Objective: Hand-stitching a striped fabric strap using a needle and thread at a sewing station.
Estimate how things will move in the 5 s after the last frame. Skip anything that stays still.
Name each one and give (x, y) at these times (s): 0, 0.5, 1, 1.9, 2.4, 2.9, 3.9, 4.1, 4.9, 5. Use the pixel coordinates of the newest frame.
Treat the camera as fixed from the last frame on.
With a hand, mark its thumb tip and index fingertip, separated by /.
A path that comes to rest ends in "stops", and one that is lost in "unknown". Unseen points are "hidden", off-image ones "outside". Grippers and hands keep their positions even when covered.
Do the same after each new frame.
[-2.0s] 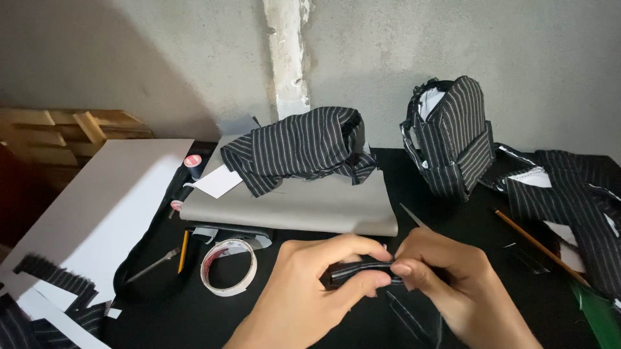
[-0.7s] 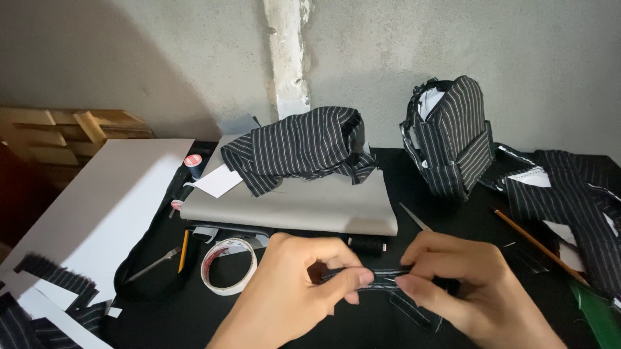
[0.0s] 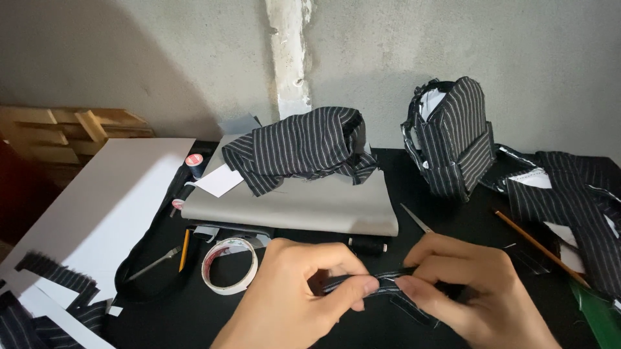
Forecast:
black striped fabric strap: (386, 283) (390, 259) (391, 258) (387, 263) (356, 247) (365, 261) (398, 260) (401, 272) (400, 294) (398, 294)
sewing needle with thread: (393, 281) (382, 258) (372, 248) hidden hidden hidden (399, 258) (403, 266) (403, 298) (402, 298)
left hand: (372, 278)/(366, 300) (385, 266)/(374, 273) (355, 260)/(370, 274) (366, 259)/(365, 270) (334, 240)/(336, 251) (352, 255)/(349, 270) (380, 275)/(373, 268) (372, 266)/(372, 275) (371, 280)/(377, 285) (369, 278)/(375, 284)
right hand: (398, 281)/(410, 305) (394, 258)/(394, 266) (387, 276)/(386, 283) (547, 191)/(546, 192) unknown

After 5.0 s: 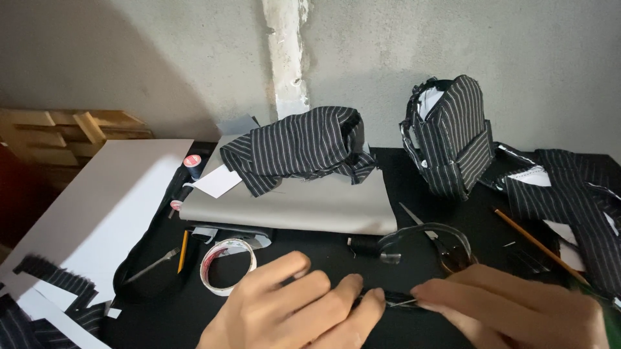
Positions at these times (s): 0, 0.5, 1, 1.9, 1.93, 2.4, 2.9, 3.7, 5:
black striped fabric strap: (400, 300) (384, 290) (372, 283) (369, 270) (371, 270) (348, 248) (364, 267) (382, 287) (393, 265)
sewing needle with thread: (404, 302) (383, 282) (379, 275) (371, 261) (371, 262) hidden hidden (390, 292) (379, 256)
left hand: (370, 283)/(377, 290) (369, 268)/(364, 278) (365, 268)/(362, 272) (365, 263)/(365, 271) (364, 264)/(365, 271) (336, 243)/(338, 252) (355, 262)/(356, 269) (366, 281)/(362, 292) (373, 275)/(378, 285)
right hand: (447, 298)/(416, 297) (392, 274)/(388, 291) (382, 273)/(366, 271) (385, 260)/(381, 263) (390, 259)/(386, 264) unknown

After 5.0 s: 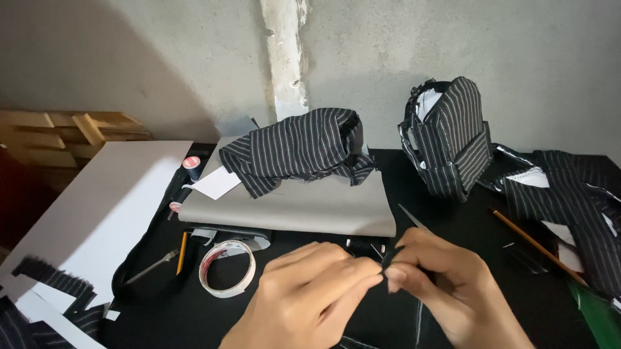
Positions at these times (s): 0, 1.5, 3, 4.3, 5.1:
black striped fabric strap: (390, 259) (413, 286) (391, 276) (403, 298) (402, 293)
sewing needle with thread: (376, 251) (401, 260) hidden (412, 302) (401, 292)
left hand: (370, 268)/(375, 278) (385, 271)/(375, 278) (364, 263)/(364, 275) (378, 287)/(379, 292) (378, 270)/(374, 291)
right hand: (392, 268)/(395, 295) (408, 244)/(397, 252) (618, 162)/(610, 164) (452, 305)/(421, 291) (415, 281)/(406, 296)

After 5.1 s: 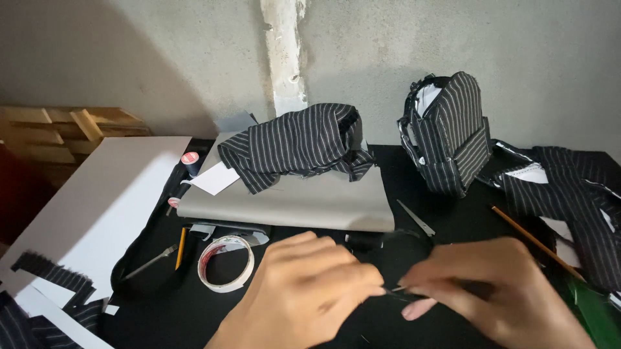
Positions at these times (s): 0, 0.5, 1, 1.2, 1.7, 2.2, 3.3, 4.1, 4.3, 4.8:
black striped fabric strap: (400, 291) (380, 284) (381, 285) (380, 288) stops
left hand: (376, 268)/(372, 288) (373, 270)/(370, 271) (373, 275)/(370, 278) (372, 277)/(371, 279) (373, 281)/(370, 285) (373, 282)/(370, 286) (370, 284)/(367, 289) (364, 278)/(362, 281) (366, 279)/(363, 286) (370, 282)/(369, 288)
right hand: (413, 278)/(404, 294) (380, 272)/(380, 284) (382, 281)/(377, 280) (381, 279)/(384, 288) (386, 282)/(379, 295) (386, 279)/(376, 292) (382, 278)/(374, 287) (384, 274)/(373, 277) (381, 273)/(376, 281) (382, 277)/(373, 287)

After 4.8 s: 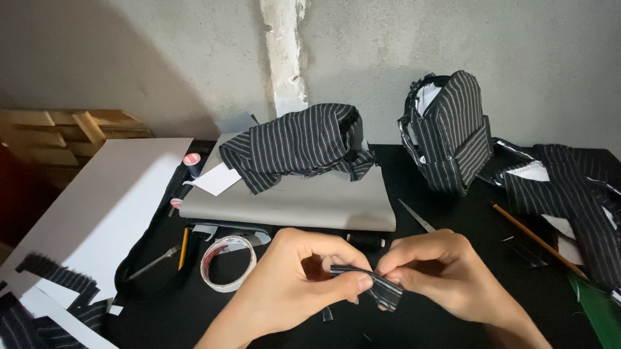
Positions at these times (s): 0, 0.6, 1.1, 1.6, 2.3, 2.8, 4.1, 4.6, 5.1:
black striped fabric strap: (382, 289) (396, 314) (400, 322) (399, 328) (402, 330) (397, 318) (397, 311) (378, 270) (373, 256)
sewing needle with thread: hidden hidden hidden hidden hidden (398, 306) (375, 313) (381, 284) hidden
left hand: (373, 279)/(373, 285) (386, 304)/(394, 306) (389, 307)/(395, 310) (389, 317)/(398, 316) (396, 321)/(399, 321) (390, 303)/(385, 307) (387, 293)/(384, 293) (376, 270)/(376, 268) (369, 262)/(369, 263)
right hand: (385, 275)/(376, 285) (400, 293)/(393, 299) (403, 301)/(398, 305) (405, 304)/(403, 310) (404, 311)/(403, 317) (405, 299)/(400, 302) (398, 289)/(394, 295) (363, 298)/(371, 307) (374, 281)/(375, 282)

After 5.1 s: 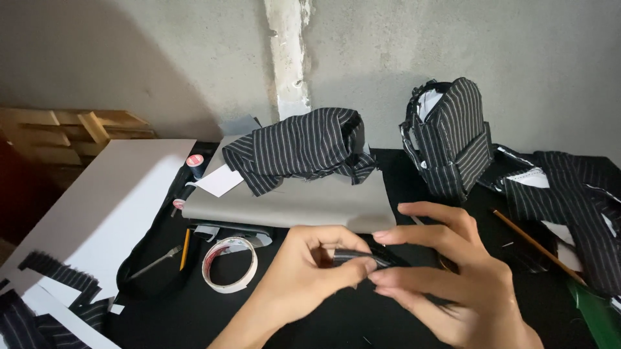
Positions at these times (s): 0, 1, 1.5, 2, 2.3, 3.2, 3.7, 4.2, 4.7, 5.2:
black striped fabric strap: (376, 258) (363, 243) (356, 236) (373, 262) (384, 292) (389, 306) (396, 315) (398, 309) (399, 318) (399, 307)
sewing needle with thread: hidden hidden hidden hidden (391, 296) (397, 297) (401, 305) (417, 314) (405, 311) (414, 298)
left hand: (373, 264)/(373, 265) (354, 239)/(354, 246) (347, 233)/(347, 239) (367, 262)/(369, 263) (379, 288)/(380, 288) (388, 300)/(393, 299) (390, 306)/(398, 301) (389, 300)/(395, 298) (390, 303)/(397, 304) (388, 295)/(393, 300)

